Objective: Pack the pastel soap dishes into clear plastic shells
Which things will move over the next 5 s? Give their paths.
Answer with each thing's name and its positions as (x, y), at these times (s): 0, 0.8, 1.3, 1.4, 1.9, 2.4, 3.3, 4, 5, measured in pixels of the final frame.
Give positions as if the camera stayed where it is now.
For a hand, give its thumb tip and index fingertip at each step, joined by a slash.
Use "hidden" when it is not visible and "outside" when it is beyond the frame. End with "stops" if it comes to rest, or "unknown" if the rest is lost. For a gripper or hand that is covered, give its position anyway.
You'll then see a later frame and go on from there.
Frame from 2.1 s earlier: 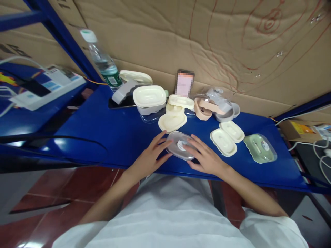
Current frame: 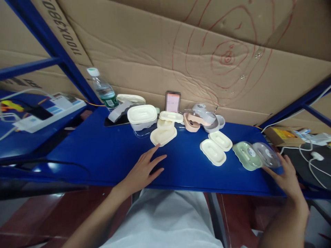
cream soap dish tray: (213, 152) (202, 155) (193, 159) (192, 158) (180, 162) hidden hidden hidden hidden
grey slotted soap dish: (119, 112) (119, 112) (119, 112) (119, 112) (150, 135) (182, 157) stops
clear plastic shell: (144, 132) (144, 132) (144, 132) (144, 132) hidden hidden hidden (143, 132) (141, 150)
left hand: (161, 168)/(167, 157) (138, 139)/(136, 134) (127, 124)/(110, 105) (123, 116)/(108, 102) (132, 153)/(133, 142) (169, 174)/(174, 166) (169, 167)/(172, 163) (149, 136)/(134, 117) (145, 158)/(146, 149)
right hand: (266, 164)/(275, 154) (204, 166)/(196, 160) (189, 175)/(183, 169) (188, 175)/(182, 168) (187, 176)/(185, 162) (190, 171)/(186, 159) stops

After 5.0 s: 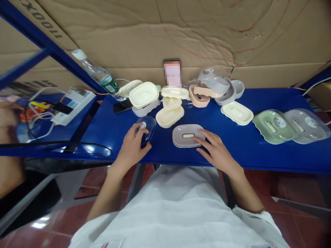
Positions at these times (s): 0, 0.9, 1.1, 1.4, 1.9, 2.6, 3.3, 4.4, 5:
grey slotted soap dish: (189, 136) (187, 138) (186, 139) (185, 141) (184, 139) (254, 111) (260, 98) stops
clear plastic shell: (145, 131) (186, 135) (186, 137) (184, 138) (184, 137) (255, 108) (262, 97) stops
cream soap dish tray: (237, 113) (237, 113) (237, 113) (237, 113) (237, 113) (237, 113) (230, 111) (229, 122) (229, 122)
grey slotted soap dish: (214, 82) (214, 82) (214, 82) (214, 82) (214, 82) (214, 82) (214, 82) (214, 82) (206, 94)
left hand: (152, 139)/(152, 130) (180, 147)/(184, 135) (179, 152)/(183, 137) (180, 154)/(182, 138) (179, 151)/(182, 138) (178, 154)/(181, 135) (171, 137)/(169, 123) (170, 138)/(168, 125) (172, 139)/(171, 127)
right hand: (199, 149)/(193, 139) (199, 149)/(194, 133) (199, 149)/(193, 135) (199, 150)/(192, 137) (198, 150)/(192, 135) (257, 127)/(269, 104) (235, 113)/(238, 103) (233, 101)/(229, 97) (210, 113)/(209, 102)

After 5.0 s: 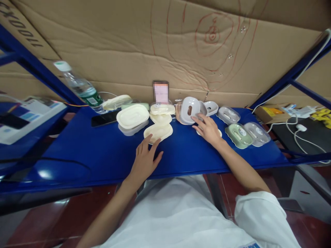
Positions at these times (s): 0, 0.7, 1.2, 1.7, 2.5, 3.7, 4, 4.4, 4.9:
cream soap dish tray: (209, 133) (209, 133) (189, 146) hidden hidden hidden hidden hidden hidden
grey slotted soap dish: (190, 110) (173, 155) (166, 146) (172, 150) (172, 151) (172, 151) (171, 150) (170, 147) (172, 147)
peach slotted soap dish: (178, 110) (178, 110) (178, 110) (178, 110) (178, 110) (178, 110) (178, 110) (178, 110) (185, 112)
left hand: (161, 151)/(160, 139) (167, 167)/(174, 159) (164, 161)/(165, 156) (170, 165)/(177, 157) (166, 161)/(170, 159) (166, 162)/(172, 158) (166, 162)/(170, 158) (164, 159)/(170, 153) (164, 160)/(170, 155)
right hand: (194, 125)/(192, 117) (186, 148)/(183, 150) (196, 158)/(191, 145) (187, 160)/(180, 149) (203, 136)/(194, 128) (176, 148)/(175, 150) (171, 163)/(176, 154) (174, 148)/(170, 145) (186, 124)/(183, 114)

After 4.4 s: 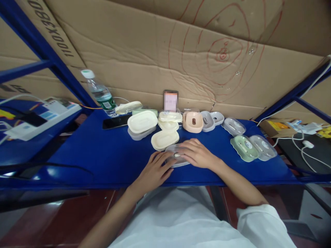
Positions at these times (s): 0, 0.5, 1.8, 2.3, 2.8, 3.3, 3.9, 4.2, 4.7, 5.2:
grey slotted soap dish: (177, 155) (179, 155) (179, 166) (179, 166) (188, 163) (188, 163) (178, 161) (179, 163) stops
peach slotted soap dish: (194, 121) (193, 121) (186, 155) (183, 155) (203, 144) (203, 141) stops
clear plastic shell: hidden hidden (201, 121) (201, 121) (201, 121) (201, 121) (195, 141) (185, 154) (177, 161) (177, 162)
left hand: (170, 167)/(177, 161) (170, 167)/(176, 163) (173, 170)/(171, 148) (172, 170)/(173, 150) (166, 162)/(169, 149) (170, 166)/(175, 157) (173, 175)/(168, 168) (174, 179)/(173, 152) (173, 177)/(174, 158) (173, 177)/(173, 161)
right hand: (181, 156)/(177, 153) (192, 133)/(191, 123) (202, 156)/(194, 159) (189, 172)/(183, 158) (208, 154)/(205, 148) (209, 147)/(204, 140) (210, 135)/(206, 138) (193, 145)/(189, 142) (183, 176)/(176, 153) (181, 179)/(173, 159)

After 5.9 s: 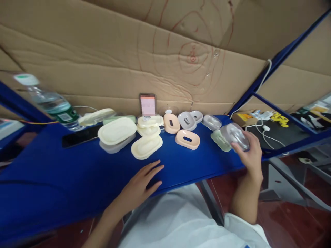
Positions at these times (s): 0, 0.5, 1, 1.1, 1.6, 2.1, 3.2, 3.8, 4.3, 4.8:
grey slotted soap dish: (236, 138) (229, 120) (222, 122) (225, 122) stops
clear plastic shell: (237, 136) (229, 118) (222, 121) (225, 121) stops
cream soap dish tray: (117, 131) (117, 131) (117, 131) (117, 131) (117, 131) (120, 130) (165, 153) (161, 161) (163, 170) hidden
grey slotted soap dish: (118, 145) (118, 145) (118, 145) (118, 145) (118, 145) (118, 145) (118, 145) (124, 136) (159, 158) (159, 160)
left hand: (160, 181)/(164, 166) (161, 180)/(165, 170) (161, 181)/(165, 171) (161, 180)/(165, 172) (159, 176)/(163, 170) (111, 123)/(106, 116) (162, 169)/(164, 147) (126, 147)/(122, 141) (156, 172)/(163, 167) (149, 161)/(154, 156)
right hand: (233, 142)/(243, 131) (225, 114)/(232, 116) (218, 116)/(220, 117) (206, 124)/(205, 120) (181, 144)/(178, 138) (181, 145)/(178, 141) (176, 156)/(167, 151) (171, 174)/(163, 160) (172, 175)/(162, 160) (167, 171)/(159, 165)

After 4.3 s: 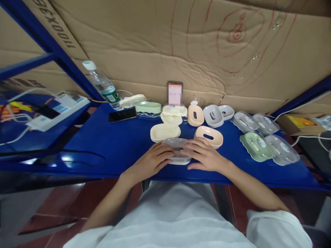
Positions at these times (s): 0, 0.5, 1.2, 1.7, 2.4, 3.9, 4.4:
grey slotted soap dish: (176, 149) (176, 150) (177, 151) (177, 151) (177, 151) (183, 149) (185, 150)
clear plastic shell: (197, 101) (197, 101) (197, 101) (197, 101) (197, 101) (184, 147) (186, 147)
left hand: (171, 161)/(179, 158) (167, 149)/(172, 145) (152, 117)/(152, 108) (167, 130)/(168, 127) (176, 153)/(177, 144) (176, 158)/(186, 144) (177, 157)/(186, 145)
right hand: (187, 168)/(179, 151) (182, 163)/(175, 155) (196, 142)/(193, 133) (200, 137)/(199, 134) (206, 108)/(205, 100) (196, 160)/(183, 156) (191, 163)/(184, 150)

